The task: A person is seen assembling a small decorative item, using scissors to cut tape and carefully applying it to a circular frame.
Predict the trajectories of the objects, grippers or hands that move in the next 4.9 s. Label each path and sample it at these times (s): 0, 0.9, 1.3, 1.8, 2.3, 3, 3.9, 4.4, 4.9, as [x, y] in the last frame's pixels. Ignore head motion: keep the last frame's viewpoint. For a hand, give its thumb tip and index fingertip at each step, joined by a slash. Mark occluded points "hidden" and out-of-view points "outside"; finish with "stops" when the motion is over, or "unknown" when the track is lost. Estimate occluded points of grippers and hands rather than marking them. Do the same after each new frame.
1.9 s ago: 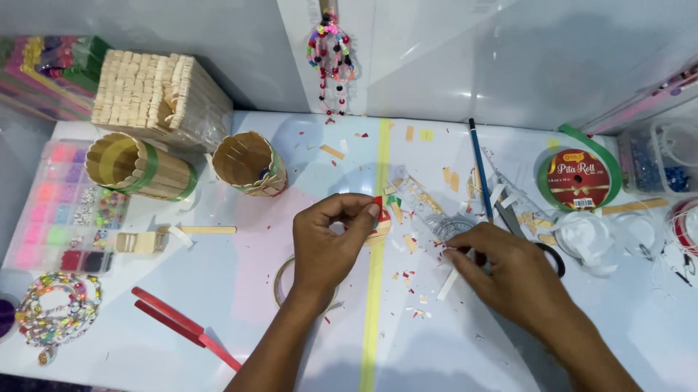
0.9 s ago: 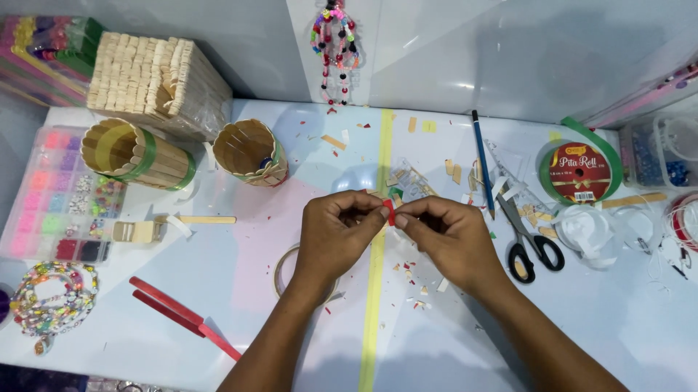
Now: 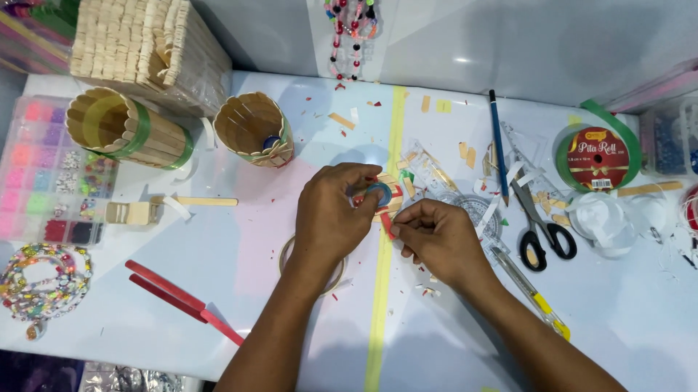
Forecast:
black-handled scissors: [534, 219] [534, 219] [534, 219] [534, 219] [541, 217] [550, 245] [469, 275] [531, 247] [458, 274]
short red tape strip: [387, 224] [386, 221] [393, 221] [421, 221] [421, 197] [421, 193] [492, 268] [488, 257] [458, 223]
round wooden disc with blue center: [378, 196] [379, 194] [380, 195] [393, 194] stops
left hand: [373, 194]/[379, 173] [374, 201]/[378, 178] [377, 189]/[382, 170] [408, 218]/[415, 189] [409, 199]/[402, 175] [410, 198]/[405, 178] [475, 263]/[498, 228] [476, 253]/[482, 218] [447, 226]/[437, 193]
right hand: [398, 233]/[396, 227] [396, 225]/[394, 220] [404, 230]/[402, 220] [438, 226]/[431, 207] [545, 213]/[545, 201] [568, 275]/[554, 243] [481, 300]/[468, 264] [580, 254]/[497, 255] [454, 305]/[439, 268]

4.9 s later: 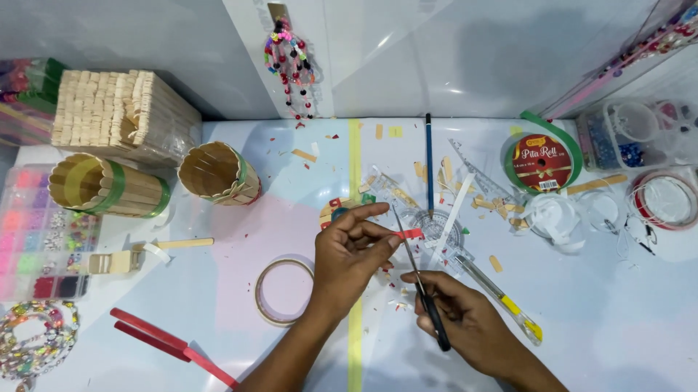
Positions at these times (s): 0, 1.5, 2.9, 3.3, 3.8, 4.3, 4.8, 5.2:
black-handled scissors: [420, 283] [412, 279] [440, 256] [498, 245] [500, 285] stops
short red tape strip: [408, 235] [410, 242] [400, 241] [394, 230] [376, 218] [376, 218] [376, 217] [381, 213]
small red tape offcut: hidden hidden [395, 122] [395, 122] [395, 122] [396, 137] [393, 155] [399, 176]
left hand: [397, 239]/[388, 210] [399, 245]/[389, 222] [397, 239]/[390, 216] [388, 231]/[381, 211] [370, 219]/[363, 203] [369, 223]/[361, 201] [370, 222]/[362, 200] [374, 217]/[367, 200]
right hand: [418, 314]/[404, 280] [411, 308]/[399, 277] [418, 293]/[429, 256] [496, 269]/[498, 241] [415, 147]/[406, 121] [403, 160]/[398, 151] [402, 160]/[394, 153] [393, 222]/[386, 212]

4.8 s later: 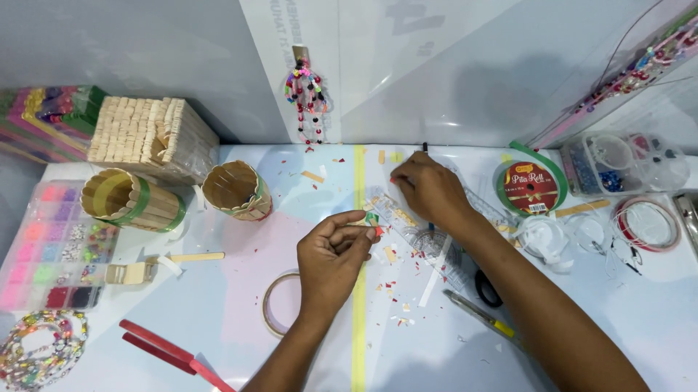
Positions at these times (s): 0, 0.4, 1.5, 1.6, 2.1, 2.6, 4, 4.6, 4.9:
short red tape strip: [378, 232] [383, 228] [401, 244] [403, 245] [420, 263] [425, 270] [449, 245] [421, 258] [419, 261]
small red tape offcut: [394, 177] [399, 195] stops
left hand: [373, 236]/[365, 217] [377, 231]/[371, 216] [400, 249]/[398, 239] [399, 249]/[401, 245] [419, 265]/[420, 261] [420, 276]/[422, 274] [427, 300]/[430, 300] [415, 263]/[416, 263] [416, 265]/[417, 265]
right hand: [402, 182]/[395, 176] [394, 236]/[388, 227] [406, 249]/[406, 243] [408, 250]/[405, 245] [424, 266]/[422, 260] [433, 280]/[435, 278] [456, 246]/[446, 248] [428, 260]/[421, 259] [424, 265]/[421, 262]

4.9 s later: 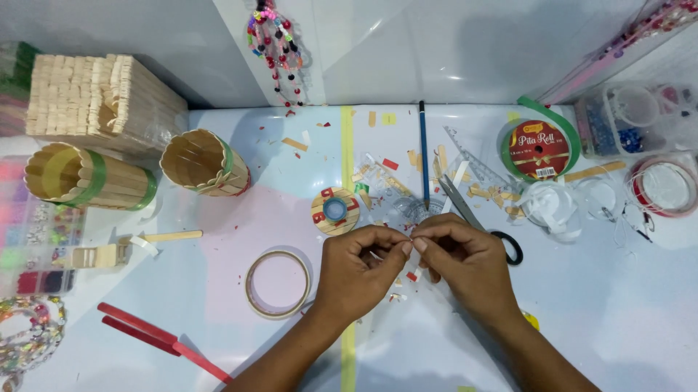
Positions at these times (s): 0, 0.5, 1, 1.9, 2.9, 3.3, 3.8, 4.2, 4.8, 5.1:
black-handled scissors: [479, 229] [479, 229] [478, 230] [492, 240] [429, 266] [428, 265] [428, 267] [431, 268] [437, 271] [436, 278]
short red tape strip: [411, 240] [410, 239] [398, 234] [397, 231] [394, 236] [390, 237] [391, 238] [395, 240] stops
left hand: [408, 245]/[409, 245] [407, 243]/[409, 242] [390, 232]/[394, 235] [392, 232]/[397, 235] [394, 237]/[399, 240] stops
right hand: [417, 244]/[414, 241] [416, 245]/[413, 244] [472, 237]/[470, 222] [497, 278]/[495, 241] [443, 304]/[441, 260] [443, 303]/[440, 258] [444, 305]/[440, 260] [450, 308]/[443, 264] [458, 306]/[439, 269] [442, 316]/[433, 272]

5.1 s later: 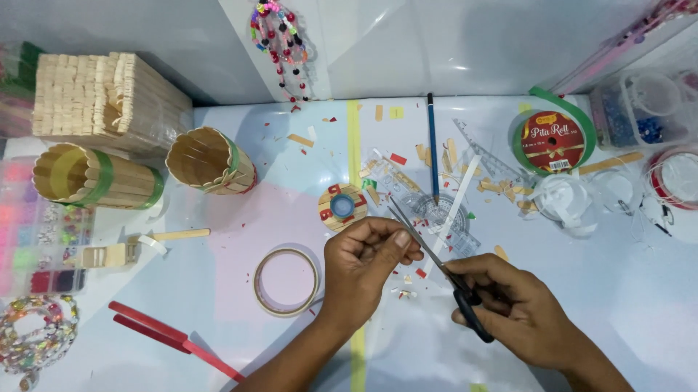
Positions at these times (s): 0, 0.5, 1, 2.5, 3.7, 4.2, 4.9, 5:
black-handled scissors: [448, 274] [456, 260] [455, 276] [453, 277] [452, 224] [460, 220] [463, 201] [479, 192]
short red tape strip: [410, 235] [412, 236] [428, 243] [428, 243] [430, 246] [434, 245] [411, 233] [386, 221]
left hand: [404, 236]/[409, 239] [411, 236]/[407, 234] [422, 245]/[397, 201] [421, 247]/[395, 186] [424, 251]/[404, 193] [428, 248]/[407, 196] [404, 235]/[395, 191] [381, 221]/[384, 199]
right hand: [453, 313]/[444, 268] [464, 286]/[451, 257] [467, 290]/[448, 270] [465, 304]/[449, 273] [428, 261]/[450, 227] [434, 251]/[454, 219] [460, 235]/[471, 198] [488, 226]/[490, 187]

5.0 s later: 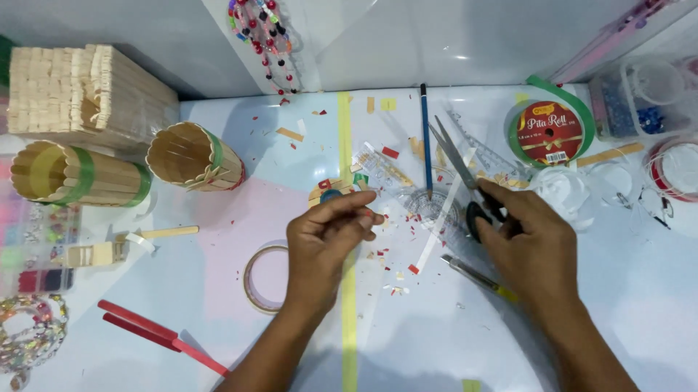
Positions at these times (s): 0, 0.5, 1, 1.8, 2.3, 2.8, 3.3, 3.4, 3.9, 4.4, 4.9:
black-handled scissors: [472, 187] [486, 207] stops
short red tape strip: [372, 220] [345, 200] [375, 230] [373, 223] [346, 223] [340, 219] stops
left hand: [368, 219]/[371, 196] [343, 202]/[339, 195] [373, 225]/[372, 206] [307, 211]/[334, 179] [317, 215]/[341, 190] [320, 226]/[337, 177] [315, 224]/[328, 175] [315, 224]/[328, 175] [314, 224]/[326, 172] [316, 233]/[326, 174] [315, 233]/[325, 173]
right hand: [480, 222]/[482, 182] [492, 241]/[499, 222] [385, 242]/[388, 230] [385, 230]/[382, 225] [360, 228]/[355, 224] [352, 222]/[349, 220] [351, 222]/[347, 218] [352, 222]/[348, 218] [367, 221]/[361, 214] [358, 229]/[345, 223] [361, 224]/[349, 213]

